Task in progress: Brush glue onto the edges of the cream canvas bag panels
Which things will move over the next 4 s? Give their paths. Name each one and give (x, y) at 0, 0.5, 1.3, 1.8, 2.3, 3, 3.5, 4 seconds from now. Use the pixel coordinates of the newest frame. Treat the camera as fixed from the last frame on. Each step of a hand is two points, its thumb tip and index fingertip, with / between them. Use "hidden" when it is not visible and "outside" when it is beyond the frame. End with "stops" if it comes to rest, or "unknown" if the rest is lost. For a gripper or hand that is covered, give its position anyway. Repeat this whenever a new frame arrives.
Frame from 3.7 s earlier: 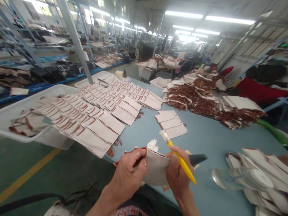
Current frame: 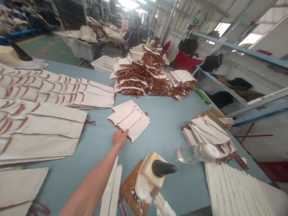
cream canvas bag panel with brown trim: (134, 124) (126, 118) hidden hidden hidden hidden hidden hidden
left hand: (129, 130)/(126, 129) (119, 107)/(119, 107) unknown

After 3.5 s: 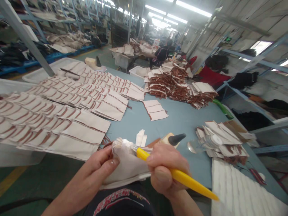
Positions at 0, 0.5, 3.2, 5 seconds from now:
yellow-handled glue brush: (164, 169) hidden (177, 196) (159, 196)
cream canvas bag panel with brown trim: (128, 167) (124, 169) (128, 182) (122, 175)
left hand: (124, 157)/(128, 157) (118, 157)/(124, 155) (114, 175)/(124, 171) (105, 181)/(108, 192)

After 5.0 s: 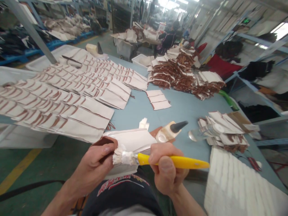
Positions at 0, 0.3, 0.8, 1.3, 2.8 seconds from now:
yellow-handled glue brush: (160, 160) (158, 156) (162, 135) (165, 138) (169, 169)
cream canvas bag panel with brown trim: (126, 149) (127, 146) (130, 152) (129, 151) (133, 166)
left hand: (112, 152)/(114, 162) (114, 150)/(116, 159) (120, 148)/(124, 156) (120, 149)/(124, 156) (136, 158)/(137, 152)
right hand: (157, 156)/(143, 161) (161, 145)/(148, 153) (169, 127)/(156, 138) (168, 129)/(156, 140) (159, 166)/(149, 166)

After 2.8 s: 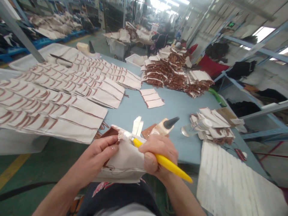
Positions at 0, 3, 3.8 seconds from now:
yellow-handled glue brush: (153, 155) (155, 138) hidden
cream canvas bag panel with brown trim: (124, 159) (124, 147) (131, 161)
left hand: (126, 150)/(128, 147) (114, 146)/(112, 160) (121, 149)/(125, 149)
right hand: (143, 153)/(136, 155) (162, 136)/(149, 142) unknown

